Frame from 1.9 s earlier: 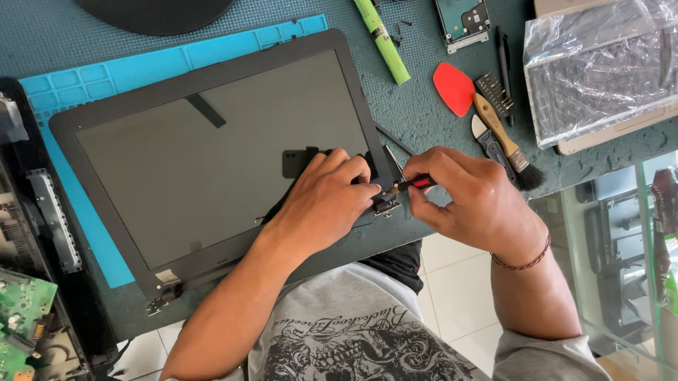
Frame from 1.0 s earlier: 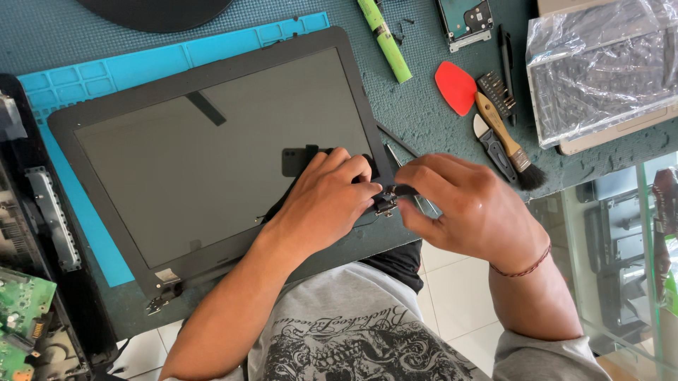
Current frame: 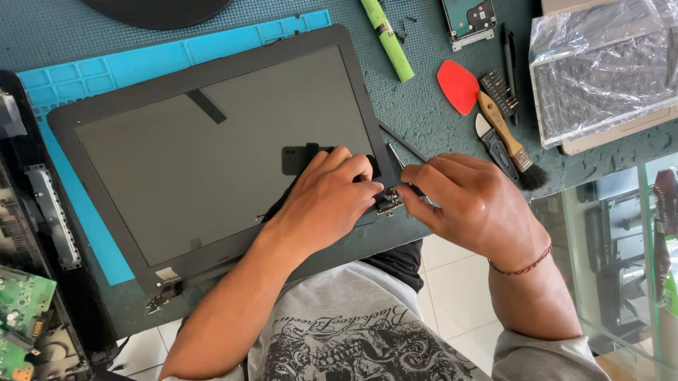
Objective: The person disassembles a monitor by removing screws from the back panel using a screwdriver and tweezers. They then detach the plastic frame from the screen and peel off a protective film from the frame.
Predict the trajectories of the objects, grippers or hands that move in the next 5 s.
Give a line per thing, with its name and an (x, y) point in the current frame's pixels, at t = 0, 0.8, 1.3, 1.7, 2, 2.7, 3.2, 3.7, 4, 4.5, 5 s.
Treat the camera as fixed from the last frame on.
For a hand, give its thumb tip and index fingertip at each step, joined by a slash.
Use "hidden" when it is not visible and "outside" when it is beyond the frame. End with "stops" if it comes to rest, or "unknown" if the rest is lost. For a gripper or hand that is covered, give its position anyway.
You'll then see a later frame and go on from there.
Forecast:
black and red screwdriver: (414, 190) (419, 185) (418, 193) (428, 190) (452, 182) (467, 170) (423, 139) (401, 120) (401, 123) (404, 124) (363, 191)
left hand: (372, 203)/(372, 201) (372, 203)/(372, 203) (374, 204)/(373, 204) (370, 199)/(378, 202) (368, 193)/(374, 205) (372, 173)/(378, 175) (331, 133)/(333, 131) (271, 37)/(270, 48) (282, 37)/(284, 52) (282, 78)/(294, 75) (171, 304)/(178, 292)
right hand: (401, 191)/(414, 186) (403, 188)/(418, 180) (401, 194)/(423, 198) (409, 190)/(432, 192) (441, 174)/(459, 180) (461, 165)/(482, 167) (430, 129)/(448, 131) (411, 114)/(422, 111) (410, 117)/(421, 115) (415, 117)/(425, 115) (369, 181)/(387, 179)

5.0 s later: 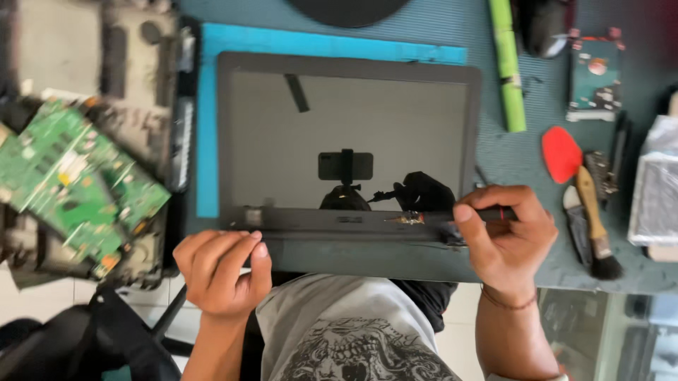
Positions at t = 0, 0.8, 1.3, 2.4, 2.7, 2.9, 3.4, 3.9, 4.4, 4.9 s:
black and red screwdriver: (450, 216) (212, 230) (207, 231) hidden hidden hidden hidden hidden hidden hidden
left hand: (258, 251)/(261, 243) (244, 248)/(206, 238) (242, 249)/(212, 236) (229, 240)/(211, 237) (210, 239)/(210, 241) (228, 244)/(213, 238) (214, 240)/(211, 239) (227, 253)/(211, 243) (229, 244)/(209, 237) (227, 251)/(212, 240)
right hand: (462, 208)/(477, 212) (199, 233)/(211, 229) (196, 233)/(208, 228) (204, 239)/(207, 256) (187, 254)/(192, 267) (236, 235)/(239, 240) (245, 239)/(248, 264) (226, 234)/(212, 244) (218, 236)/(196, 249) (184, 243)/(192, 226)

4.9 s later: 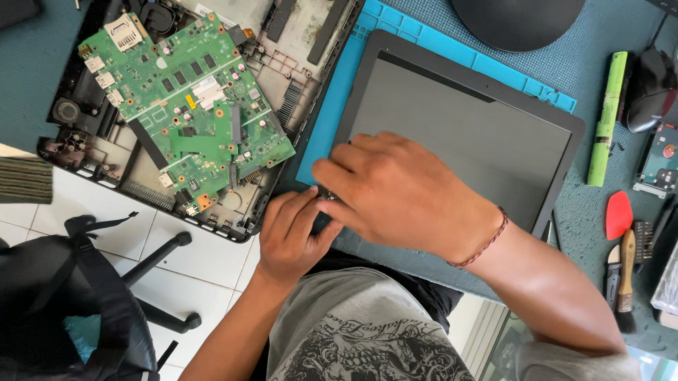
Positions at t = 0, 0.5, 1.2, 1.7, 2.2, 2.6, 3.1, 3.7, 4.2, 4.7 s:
black and red screwdriver: hidden hidden hidden hidden hidden hidden hidden hidden (361, 190) (466, 193)
left hand: (344, 223)/(323, 207) (346, 219)/(324, 207) (345, 224)/(323, 207) (351, 222)/(323, 207) (349, 223)/(322, 208) (350, 220)/(322, 209) (345, 220)/(324, 204) (349, 224)/(323, 207) (349, 224)/(323, 208) (371, 240)/(355, 228)
right hand: (323, 204)/(339, 190) (351, 188)/(347, 201) (329, 200)/(360, 202) (349, 199)/(339, 195) (337, 201)/(349, 201) (355, 200)/(338, 193) (344, 221)/(327, 208) (346, 198)/(333, 195) (356, 195)/(339, 193) (474, 187)/(495, 165)

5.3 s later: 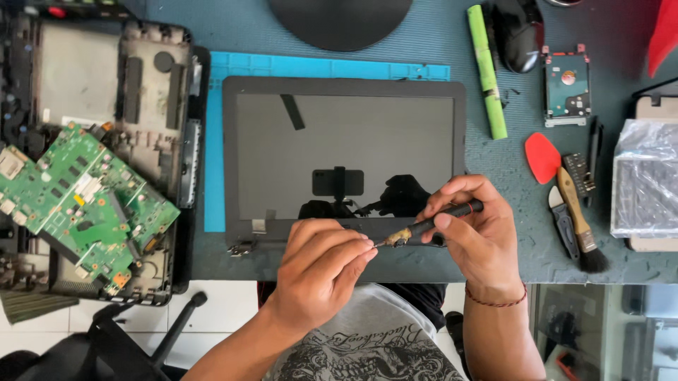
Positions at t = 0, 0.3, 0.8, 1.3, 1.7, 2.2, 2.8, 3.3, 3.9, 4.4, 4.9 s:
black and red screwdriver: (429, 224) (477, 212) (507, 191) (503, 187) (510, 183) (505, 189) (505, 183) stops
left hand: (373, 255)/(369, 253) (426, 232)/(426, 226) (404, 82)/(406, 83) (403, 80)/(408, 80) (393, 237)/(386, 194) (404, 272)/(399, 267) (385, 253)/(379, 228) (379, 252)/(385, 222) (374, 257)/(373, 234) (394, 261)/(369, 224) (389, 255)/(383, 225)
right hand: (437, 222)/(444, 201) (493, 223)/(509, 207) (517, 200)/(530, 211) (512, 196)/(522, 208) (524, 192)/(529, 203) (515, 197)/(522, 204) (430, 253)/(445, 231) (414, 257)/(423, 221) (423, 257)/(431, 218) (432, 256)/(440, 221) (415, 251)/(420, 226)

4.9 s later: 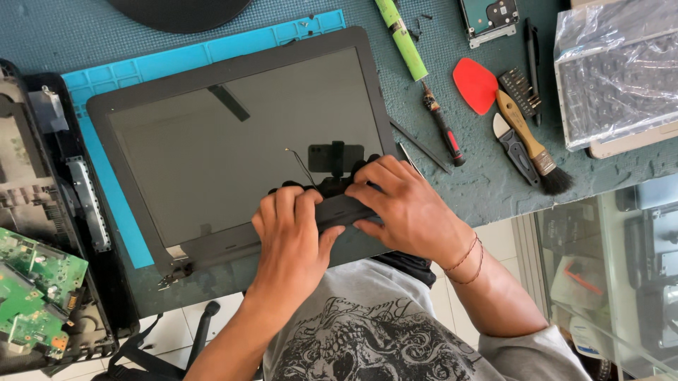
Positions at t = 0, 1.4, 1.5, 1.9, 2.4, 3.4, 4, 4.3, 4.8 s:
laptop screen with black plastic frame: (245, 147) (244, 150) (244, 150) (244, 150) (243, 151) (246, 155) (243, 158) (250, 158) (251, 160)
left hand: (337, 237)/(319, 209) (339, 237)/(321, 210) (338, 238)/(317, 210) (314, 243)/(298, 215) (316, 246)/(299, 218) (282, 255)/(264, 230) (269, 266)/(253, 230) (255, 271)/(244, 230) (228, 274)/(220, 243)
right hand: (359, 226)/(353, 200) (356, 235)/(351, 195) (356, 236)/(350, 196) (334, 248)/(334, 199) (335, 241)/(324, 200) (307, 249)/(295, 213) (301, 257)/(288, 216) (287, 256)/(269, 220) (268, 265)/(255, 230)

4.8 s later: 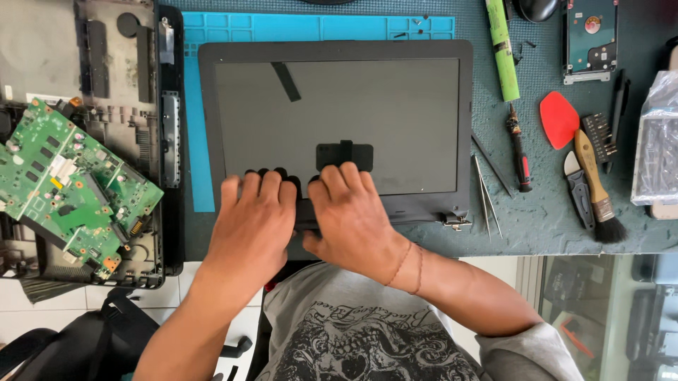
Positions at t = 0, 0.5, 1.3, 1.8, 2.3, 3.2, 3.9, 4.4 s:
left hand: (277, 240)/(282, 208) (269, 237)/(281, 208) (273, 241)/(271, 207) (274, 242)/(277, 209) (272, 242)/(276, 207) (296, 243)/(304, 200) (387, 233)/(382, 200) (386, 235)/(384, 208)
right hand: (319, 241)/(319, 204) (311, 233)/(309, 207) (303, 238)/(304, 202) (346, 242)/(341, 201) (374, 242)/(378, 204) (410, 243)/(406, 202) (433, 240)/(432, 203) (432, 239)/(432, 216)

